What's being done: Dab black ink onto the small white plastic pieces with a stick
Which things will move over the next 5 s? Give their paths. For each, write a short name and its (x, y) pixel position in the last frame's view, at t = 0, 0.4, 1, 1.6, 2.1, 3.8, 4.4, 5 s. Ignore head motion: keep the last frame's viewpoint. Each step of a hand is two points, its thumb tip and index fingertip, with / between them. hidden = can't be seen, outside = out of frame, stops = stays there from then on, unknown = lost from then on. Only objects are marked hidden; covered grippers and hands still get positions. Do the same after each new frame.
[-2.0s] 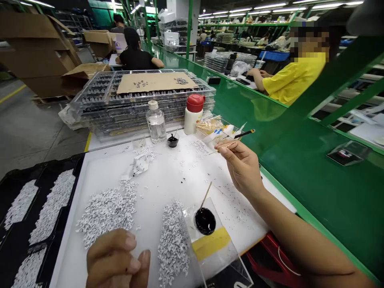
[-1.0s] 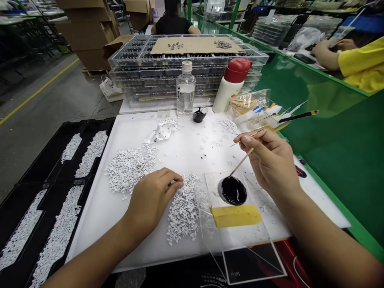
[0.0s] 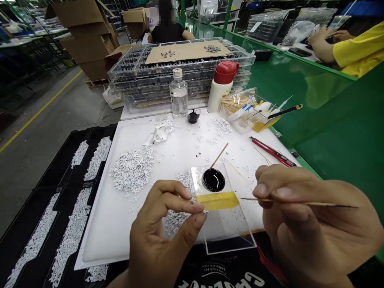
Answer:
thin wooden ink stick: (247, 166) (259, 193) (241, 184) (242, 185) (242, 186) (231, 193) (226, 191) (235, 198)
small white plastic piece: (205, 211) (209, 203) (211, 200) stops
left hand: (195, 207)/(197, 213) (197, 201)/(203, 203) (199, 198)/(203, 199) (196, 197)/(203, 199) (195, 197)/(202, 199) (198, 198)/(204, 200) stops

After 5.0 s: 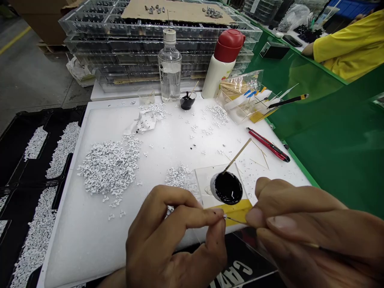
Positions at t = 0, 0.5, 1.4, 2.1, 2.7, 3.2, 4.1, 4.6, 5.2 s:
thin wooden ink stick: (283, 236) (278, 205) (292, 231) (283, 237) (282, 237) (283, 238) (285, 240) (286, 240) (285, 209)
right hand: (265, 239)/(274, 230) (245, 201)/(252, 197) (247, 234)/(277, 218) (221, 255)/(246, 233) (247, 245)/(273, 220) (250, 222)/(260, 225) (239, 242)/(266, 227) (254, 231)/(257, 233) (247, 209)/(258, 198)

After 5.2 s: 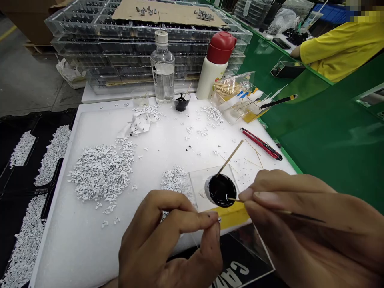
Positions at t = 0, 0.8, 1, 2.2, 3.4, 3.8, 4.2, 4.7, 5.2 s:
thin wooden ink stick: (276, 210) (270, 206) (272, 211) (282, 244) (292, 230) (288, 230) (288, 227) (279, 242) (277, 241)

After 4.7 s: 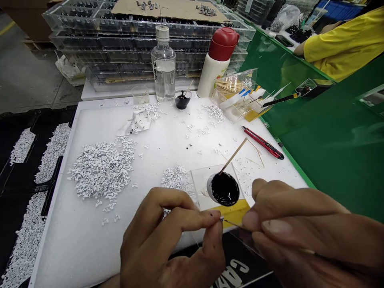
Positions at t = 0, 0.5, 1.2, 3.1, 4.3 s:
thin wooden ink stick: (284, 242) (282, 241) (282, 241) hidden (259, 166)
small white plastic piece: (222, 218) (221, 219) (221, 219) (130, 191) hidden
left hand: (201, 208)/(209, 218) (200, 210)/(209, 218) (199, 211)/(207, 219) (120, 196)/(126, 193) (159, 170)/(163, 171)
right hand: (229, 255)/(260, 246) (249, 238)/(260, 233) (245, 234)/(255, 225) unknown

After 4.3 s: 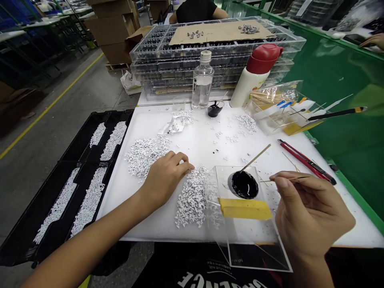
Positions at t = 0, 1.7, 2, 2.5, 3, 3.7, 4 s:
thin wooden ink stick: (289, 178) hidden (300, 203) (286, 198) (296, 216) (277, 205) (275, 202)
left hand: (187, 166)/(190, 168) (220, 201)/(227, 205) (220, 201)/(228, 207) (219, 199)/(233, 205) (222, 199)/(234, 205) (224, 200)/(235, 206) (235, 203)/(234, 208)

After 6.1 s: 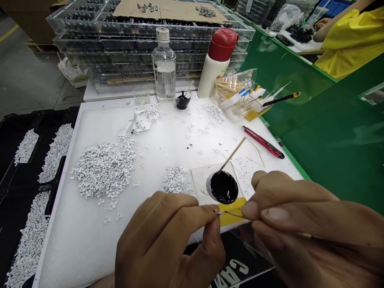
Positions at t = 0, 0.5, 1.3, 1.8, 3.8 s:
thin wooden ink stick: (280, 228) (275, 230) (286, 229) (273, 232) (290, 212)
left hand: (199, 207)/(214, 219) (200, 208)/(214, 217) (198, 210)/(212, 221) (208, 210)/(214, 216) (215, 208)/(212, 217)

